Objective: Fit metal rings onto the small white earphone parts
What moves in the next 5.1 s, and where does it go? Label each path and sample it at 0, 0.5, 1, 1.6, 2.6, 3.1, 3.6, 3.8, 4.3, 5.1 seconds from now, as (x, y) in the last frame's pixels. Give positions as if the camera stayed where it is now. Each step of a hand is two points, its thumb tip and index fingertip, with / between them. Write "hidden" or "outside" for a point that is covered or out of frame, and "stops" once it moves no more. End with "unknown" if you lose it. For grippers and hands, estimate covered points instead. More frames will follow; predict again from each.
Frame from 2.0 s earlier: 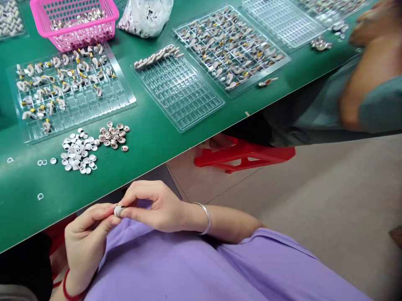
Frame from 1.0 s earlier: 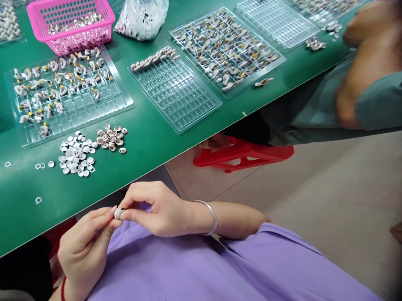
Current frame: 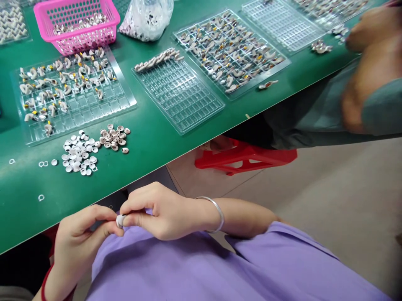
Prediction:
white earbud with rounded cap: (121, 221) (122, 212) (123, 213) (121, 219) (124, 229) (128, 234) (128, 232) (127, 228) stops
left hand: (122, 220)/(121, 225) (117, 219)/(125, 217) (113, 219)/(126, 219) (123, 226)/(124, 231) (113, 236)/(125, 230) (118, 241)/(128, 234) (121, 238)/(130, 233) (123, 235)/(128, 228) stops
right hand: (121, 222)/(122, 227) (126, 213)/(133, 222) (131, 214)/(136, 227) (133, 219)/(137, 228) (137, 224)/(131, 230) (137, 238)/(131, 232) (139, 231)/(132, 231) (141, 220)/(131, 229) (136, 222)/(134, 233) (137, 224)/(130, 232)

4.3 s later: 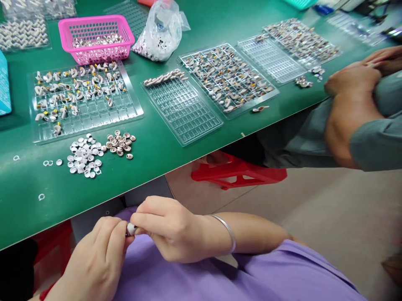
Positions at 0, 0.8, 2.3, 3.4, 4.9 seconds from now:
left hand: (127, 235)/(131, 232) (127, 236)/(132, 234) (122, 236)/(128, 229) (127, 231)/(130, 236) (120, 235)/(127, 253)
right hand: (141, 225)/(138, 236) (140, 227)/(133, 236) (143, 229)/(135, 236) (139, 226)/(141, 238) (142, 235)/(143, 247)

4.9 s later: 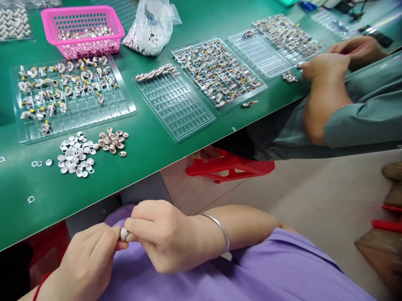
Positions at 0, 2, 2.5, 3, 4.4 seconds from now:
white earbud with rounded cap: (124, 234) (164, 57) (165, 61) (166, 68) (166, 68)
white earbud with yellow tab: (100, 99) (100, 99) (100, 99) (100, 99) (91, 171)
right hand: (137, 233)/(138, 246) (161, 64)/(162, 58) unknown

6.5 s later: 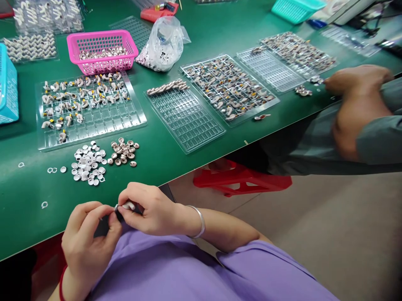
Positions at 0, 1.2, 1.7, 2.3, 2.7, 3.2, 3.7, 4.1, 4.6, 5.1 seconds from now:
white earbud with yellow tab: (126, 207) (123, 209) (123, 210) (123, 212) (122, 210) (125, 201) (123, 202) (114, 207) (113, 218) (111, 212)
white round earphone cap: hidden hidden hidden hidden hidden hidden (90, 180) (93, 198) (98, 212) (101, 218)
left hand: (110, 211)/(114, 212) (111, 214)/(112, 223) (111, 215)/(113, 222) (110, 217)/(112, 223) (110, 219)/(112, 229) (72, 194)/(70, 194) (89, 182)/(92, 181) (89, 200)/(89, 194) (97, 216)/(96, 208) (102, 222)/(100, 215)
right hand: (121, 209)/(124, 212) (118, 215)/(123, 215) (119, 215)/(126, 215) (119, 216)/(125, 218) (114, 222)/(120, 217) (117, 211)/(124, 208) (115, 210)/(121, 206) (107, 214)/(110, 214) (108, 225)/(114, 226) (96, 226)/(109, 218)

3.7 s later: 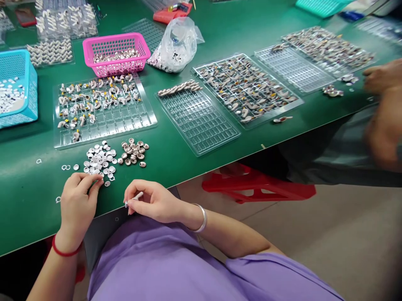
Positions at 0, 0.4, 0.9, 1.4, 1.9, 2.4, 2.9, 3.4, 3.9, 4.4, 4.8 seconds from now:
white earbud with yellow tab: (133, 200) (125, 205) (124, 215) (122, 209) (121, 207) (119, 211) (120, 213) (120, 213) (118, 216) (117, 221) (118, 219)
white round earphone cap: (100, 177) (103, 195) (108, 208) (111, 214) (110, 216) (109, 219) (111, 220) (110, 219) (110, 223) (110, 225) (110, 221)
left hand: (100, 179)/(103, 178) (100, 196)/(100, 190) (107, 212)/(107, 205) (111, 219)/(110, 212) (110, 220)/(108, 213) (108, 223)/(109, 216) (110, 224)/(112, 217) (107, 225)/(104, 215) (105, 234)/(92, 223) (108, 232)/(93, 225) (110, 225)/(99, 218)
right hand: (125, 208)/(130, 205) (118, 211)/(121, 211) (118, 221)/(124, 223) (107, 222)/(119, 215) (110, 220)/(121, 214) (107, 223)/(117, 219) (111, 221)/(118, 220) (111, 221)/(118, 219) (110, 226)/(114, 220) (111, 229)/(115, 225) (117, 226)/(114, 223)

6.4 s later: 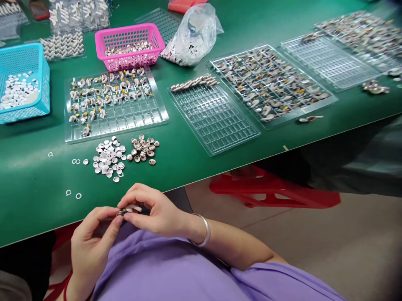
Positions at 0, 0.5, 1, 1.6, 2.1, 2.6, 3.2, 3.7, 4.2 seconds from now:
white earbud with yellow tab: (129, 211) (153, 182) (159, 176) (129, 209) (130, 210) (131, 209) (131, 208) (132, 206) (133, 204)
metallic earphone cap: hidden hidden (135, 159) (120, 213) (120, 212) (122, 209) (121, 210) (121, 209) (124, 206)
left hand: (120, 219)/(119, 214) (130, 182)/(131, 179) (136, 160)/(136, 161) (121, 221)/(118, 207) (123, 219)/(117, 209) (123, 216)/(117, 206) (122, 216)/(117, 208) (124, 215)/(120, 205) (126, 212)/(121, 202)
right hand: (126, 217)/(122, 212) (149, 185)/(148, 188) (154, 176)/(156, 180) (122, 216)/(126, 215) (124, 214)/(128, 215) (127, 212)/(129, 213) (126, 212)/(129, 214) (124, 212)/(129, 211) (128, 209)/(132, 209)

